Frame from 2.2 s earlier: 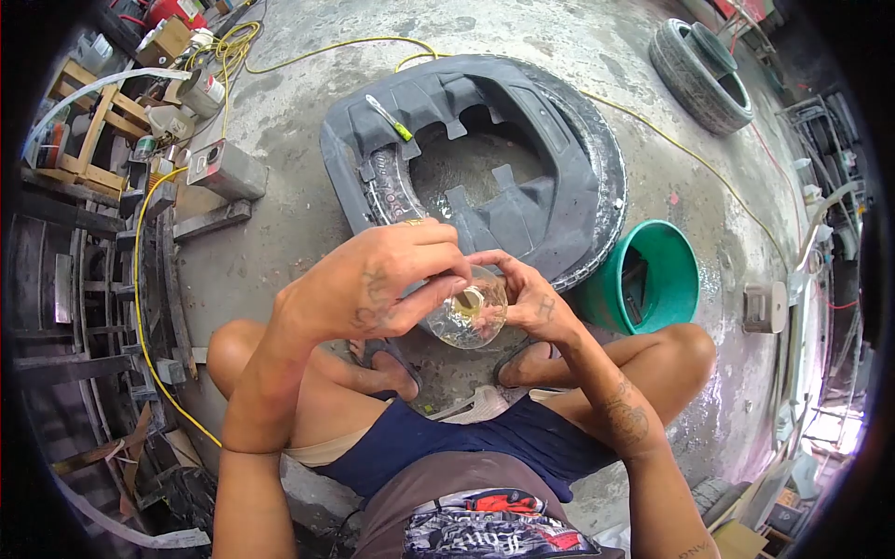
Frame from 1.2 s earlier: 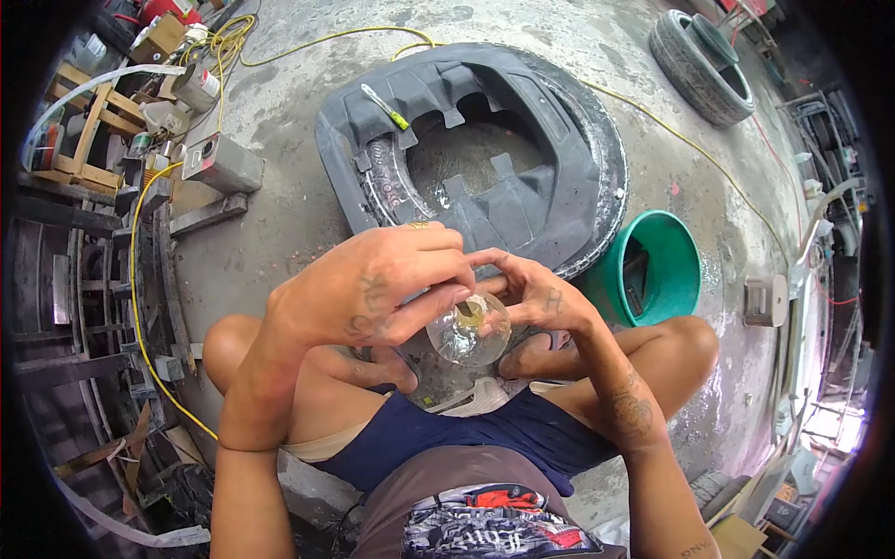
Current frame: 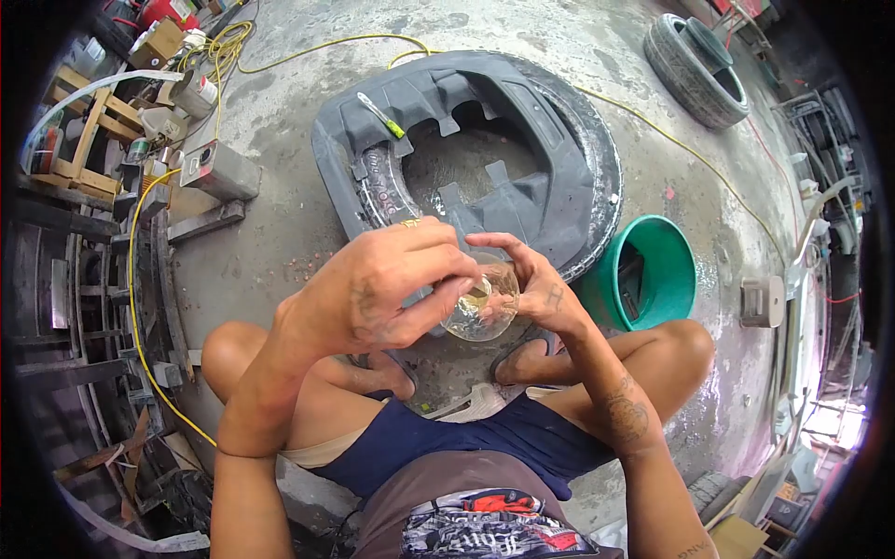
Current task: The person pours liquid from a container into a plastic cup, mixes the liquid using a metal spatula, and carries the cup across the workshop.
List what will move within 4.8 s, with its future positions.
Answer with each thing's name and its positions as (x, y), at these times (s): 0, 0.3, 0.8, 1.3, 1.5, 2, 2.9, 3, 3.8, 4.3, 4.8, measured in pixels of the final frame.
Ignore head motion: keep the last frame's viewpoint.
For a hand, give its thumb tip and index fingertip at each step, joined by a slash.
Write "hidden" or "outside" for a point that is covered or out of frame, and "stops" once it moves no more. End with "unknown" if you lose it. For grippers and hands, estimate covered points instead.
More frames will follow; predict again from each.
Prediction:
clear plastic bottle-top cup: (478, 298) (478, 293) (481, 271) (491, 260) (489, 262) (492, 252) (543, 196) (612, 178) (697, 157) (682, 142) (684, 146)
thin metal spatula: (473, 289) (461, 270) (456, 251) (460, 247) (462, 238) (471, 244) (385, 184) (341, 187) (295, 195) (311, 224) (314, 223)
left hand: (457, 282)/(471, 273) (440, 266)/(455, 254) (436, 242)/(449, 230) (447, 264)/(449, 231) (452, 255)/(451, 230) (472, 258)/(465, 237) (344, 189)/(356, 164) (309, 195)/(319, 170) (277, 197)/(285, 190) (293, 222)/(303, 217) (296, 208)/(306, 217)
right hand: (485, 312)/(469, 239) (484, 307)/(474, 231) (486, 289)/(485, 220) (491, 278)/(500, 211) (496, 270)/(512, 206) (496, 265)/(516, 206) (550, 225)/(566, 179) (603, 193)/(616, 161) (691, 185)/(694, 171) (674, 172)/(676, 158) (678, 177)/(682, 163)

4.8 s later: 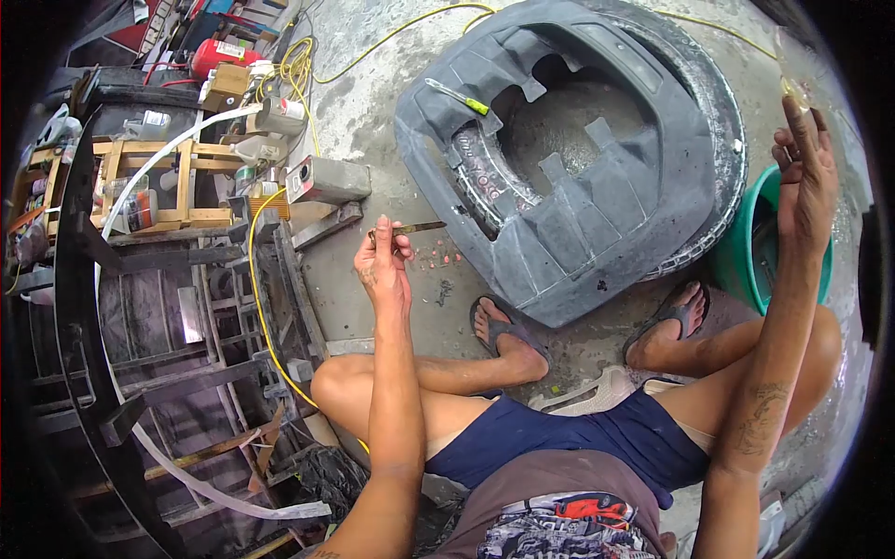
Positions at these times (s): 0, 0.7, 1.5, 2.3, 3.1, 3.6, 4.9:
thin metal spatula: (403, 231) (398, 202) (403, 200) (393, 203) (520, 107) (554, 193) (484, 314)
left hand: (379, 221)/(395, 225) (376, 199)/(387, 202) (379, 198)/(392, 201) (367, 205)/(381, 201) (493, 108)/(503, 103) (538, 190)/(543, 183) (464, 317)/(473, 311)
right hand: (801, 119)/(799, 97) (797, 111)/(796, 91) (783, 107)/(788, 87) (782, 105)/(789, 87) (817, 112)/(818, 93) (828, 126)/(825, 106) (819, 119)/(816, 99)

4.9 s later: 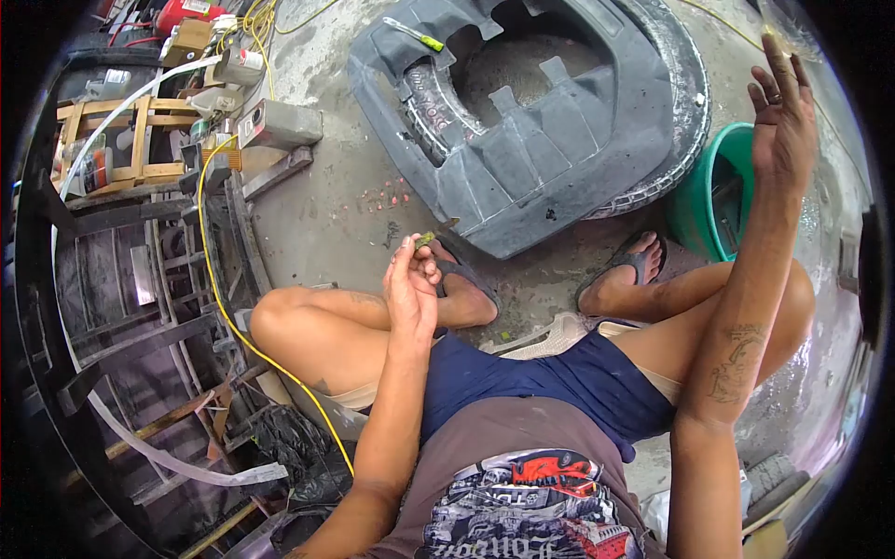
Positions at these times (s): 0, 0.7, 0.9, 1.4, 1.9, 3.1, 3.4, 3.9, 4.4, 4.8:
thin metal spatula: (427, 239) (451, 257) (450, 257) (443, 262) (446, 260) (496, 214) (527, 195) (546, 182) (567, 167) (578, 161)
left hand: (405, 242)/(415, 236) (435, 259)/(442, 258) (434, 259)/(442, 257) (427, 263)/(436, 260) (430, 265)/(437, 261) (478, 209)/(484, 208) (508, 189)/(512, 184) (528, 172)/(529, 169) (557, 152)/(559, 165) (568, 139)/(571, 153)

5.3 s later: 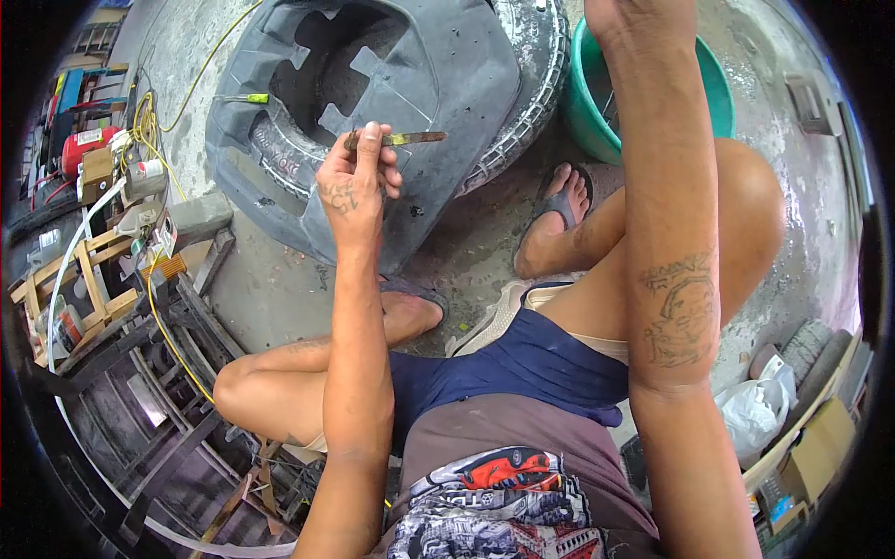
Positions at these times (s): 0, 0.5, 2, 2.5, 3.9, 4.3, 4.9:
thin metal spatula: (399, 140) (412, 112) hidden (413, 72) (421, 64) stops
left hand: (372, 125)/(388, 131) (387, 103)/(404, 109) unknown

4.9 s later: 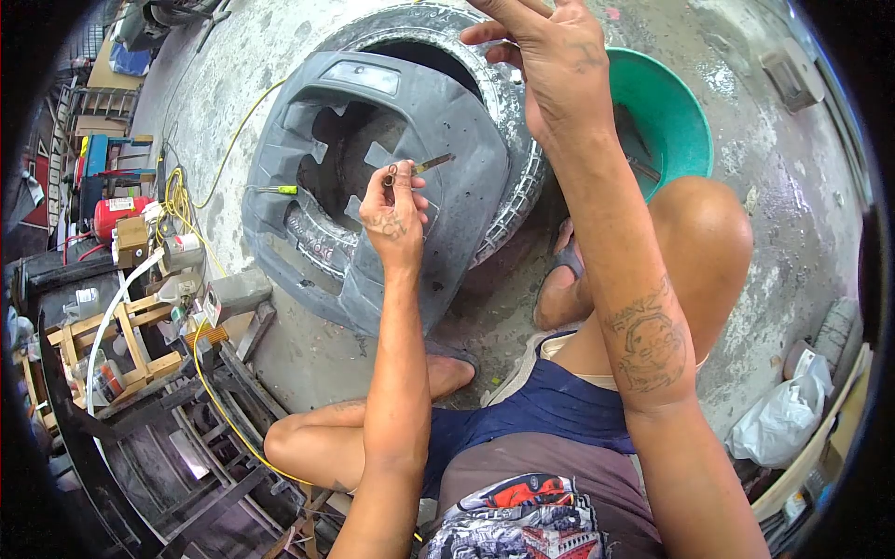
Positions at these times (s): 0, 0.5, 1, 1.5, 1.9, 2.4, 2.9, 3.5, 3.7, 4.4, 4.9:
clear plastic bottle-top cup: hidden hidden hidden hidden hidden hidden outside outside (382, 36) (349, 135) (347, 129)
thin metal spatula: (420, 168) (418, 168) (406, 165) (417, 171) (417, 169) (415, 169) (376, 152) (336, 170) (232, 196) (283, 155) (263, 164)
left hand: (405, 163)/(414, 168) (398, 162)/(412, 168) (385, 165)/(398, 164) (404, 176)/(408, 168) (404, 174)/(409, 167) (400, 173)/(405, 167) (357, 164)/(363, 153) (318, 186)/(319, 174) (216, 217)/(216, 199) (284, 183)/(264, 157) (265, 196)/(245, 173)
right hand: outside outside outside outside outside outside outside outside (416, 40)/outside (364, 126)/(341, 46) (359, 126)/(343, 44)

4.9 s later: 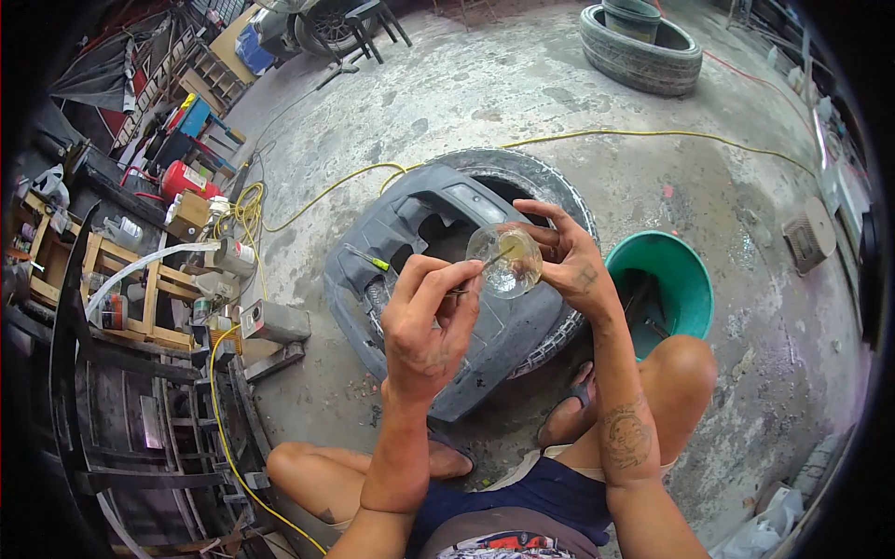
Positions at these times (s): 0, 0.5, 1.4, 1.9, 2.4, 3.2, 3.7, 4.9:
clear plastic bottle-top cup: (505, 260) (502, 263) (560, 196) (615, 168) (603, 168) stops
thin metal spatula: (485, 266) (493, 264) (429, 259) (498, 281) (514, 282) (517, 285) (514, 277) (515, 292)
left hand: (475, 281)/(477, 266) (481, 279)/(483, 263) (410, 265)/(416, 250) (484, 272)/(487, 277) (510, 269)/(509, 280) (515, 273)/(512, 285) (507, 265)/(506, 277) (512, 280)/(509, 291)
right hand: (516, 263)/(516, 206) (517, 263)/(515, 209) (569, 215)/(590, 189) (607, 197)/(629, 180) (599, 198)/(620, 182) stops

